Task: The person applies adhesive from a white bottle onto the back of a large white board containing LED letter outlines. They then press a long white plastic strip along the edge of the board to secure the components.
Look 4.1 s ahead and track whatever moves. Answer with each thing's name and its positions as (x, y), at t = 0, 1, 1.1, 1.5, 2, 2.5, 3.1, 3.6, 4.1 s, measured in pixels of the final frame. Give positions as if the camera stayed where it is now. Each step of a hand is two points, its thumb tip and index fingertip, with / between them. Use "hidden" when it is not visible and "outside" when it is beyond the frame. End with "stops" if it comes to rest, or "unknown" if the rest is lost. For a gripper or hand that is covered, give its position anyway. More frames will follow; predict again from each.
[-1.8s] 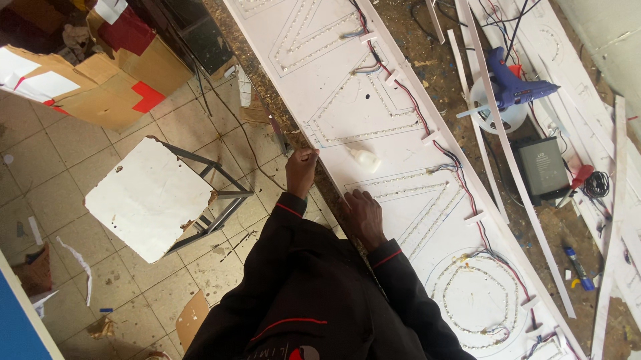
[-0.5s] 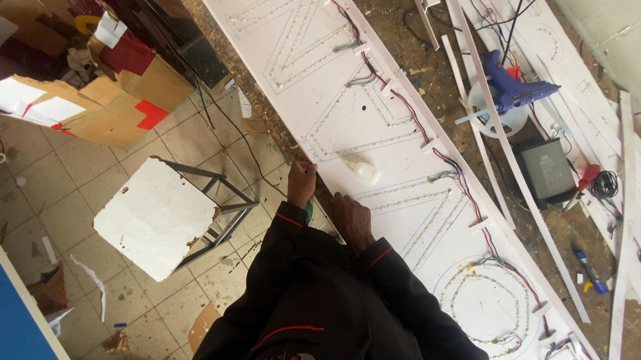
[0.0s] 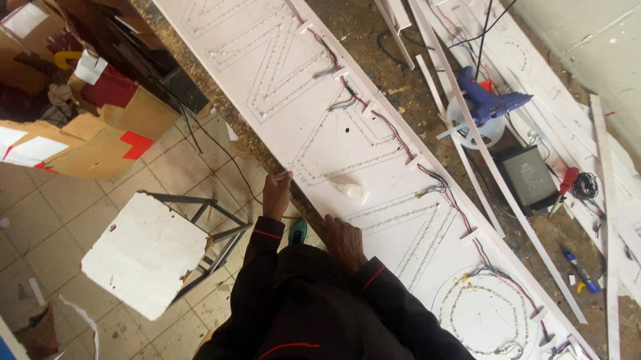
long white plastic strip: (309, 200) (314, 204) (325, 215) (329, 223) (329, 222) (335, 231) (342, 240) (344, 242) (347, 251)
left hand: (292, 173)/(286, 178) (322, 208)/(316, 215) (320, 207)/(315, 214) (321, 210)/(318, 213) (322, 209)/(317, 214) (338, 230)/(333, 233) (340, 233)/(335, 231) (343, 239)/(337, 235) (339, 239)/(335, 236)
right hand: (323, 226)/(328, 229) (322, 225)/(330, 226) (325, 227)/(334, 229) (339, 244)/(345, 245) (339, 243)/(343, 244) (334, 244)/(342, 245) (348, 257)/(352, 258) (349, 259)/(353, 257) (354, 216)/(369, 200)

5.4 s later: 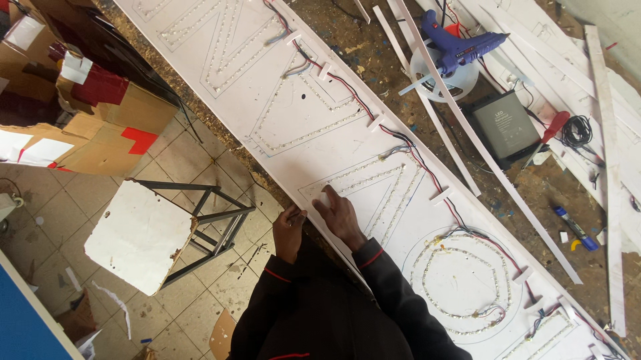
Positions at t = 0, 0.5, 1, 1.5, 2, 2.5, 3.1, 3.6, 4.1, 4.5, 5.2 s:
small white glue bottle: (324, 199) (316, 189) (339, 195) (335, 185) stops
left hand: (305, 211)/(297, 203) (306, 209)/(295, 199) (305, 210)/(292, 202) (306, 210)/(294, 200) (306, 210)/(294, 199) (307, 208)/(293, 199) (305, 208)/(296, 199) (307, 206)/(297, 199) (303, 212)/(304, 205) (313, 209)/(309, 210) (313, 209)/(308, 212)
right hand: (314, 201)/(320, 202) (304, 195)/(312, 188) (328, 193)/(334, 196) (320, 242)/(335, 243) (323, 244)/(334, 254) (323, 245)/(331, 251) (323, 243)/(330, 251) (323, 240)/(330, 248) (329, 242)/(331, 244) stops

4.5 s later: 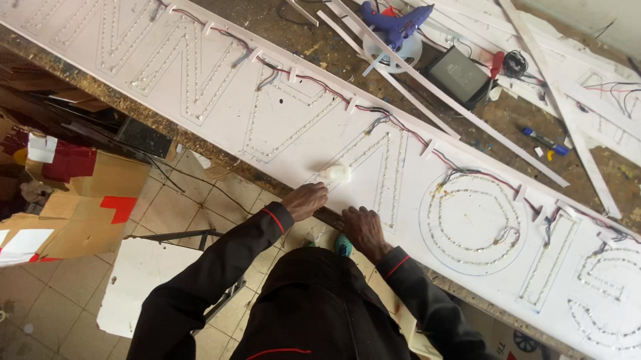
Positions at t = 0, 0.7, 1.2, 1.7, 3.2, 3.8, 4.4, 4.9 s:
long white plastic strip: (334, 210) (334, 213) (333, 210) (308, 198) (292, 184) (297, 187) (300, 189) (308, 190)
left hand: (323, 200)/(319, 203) (323, 200)/(319, 203) (325, 198)/(320, 204) (299, 191)/(296, 191) (284, 175)/(278, 175) (288, 176)/(286, 179) (293, 181)/(294, 183) (300, 181)/(298, 184)
right hand: (342, 226)/(348, 225) (344, 225)/(348, 224) (344, 224)/(343, 222) (318, 213)/(322, 210) (300, 194)/(305, 197) (301, 195)/(305, 197) (302, 190)/(304, 196) (314, 204)/(314, 203)

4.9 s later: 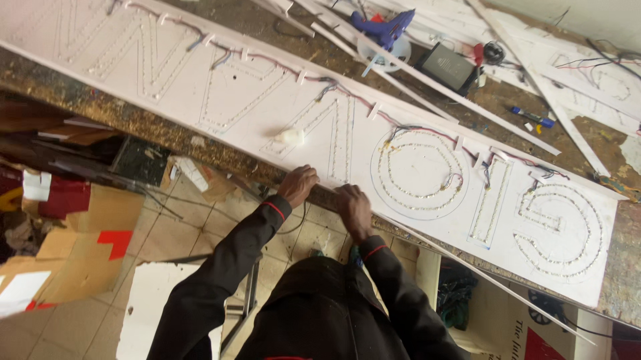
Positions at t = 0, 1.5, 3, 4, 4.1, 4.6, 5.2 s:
small white glue bottle: (290, 136) (290, 136) (291, 131) (326, 161) (320, 160) (313, 155) (341, 164)
long white plastic strip: (327, 187) (329, 188) (340, 199) stops
left hand: (317, 180)/(315, 183) (325, 185)/(318, 176) (328, 188)/(319, 192) (329, 189)/(320, 192) (326, 191)/(320, 194) (328, 187)/(322, 190) (330, 186)/(321, 190)
right hand: (336, 199)/(335, 198) (335, 195)/(339, 196) (285, 134)/(295, 124) (321, 164)/(327, 162) (313, 163)/(318, 159) (306, 162)/(309, 154) (334, 168)/(339, 166)

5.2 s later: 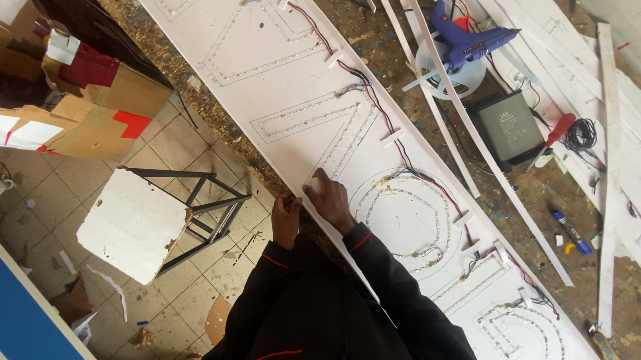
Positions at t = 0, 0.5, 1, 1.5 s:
small white glue bottle: (314, 185) (339, 214) (365, 232) (382, 193)
right hand: (303, 186)/(314, 184) (324, 218)/(334, 213) (352, 228)/(355, 230) (339, 245)/(361, 240)

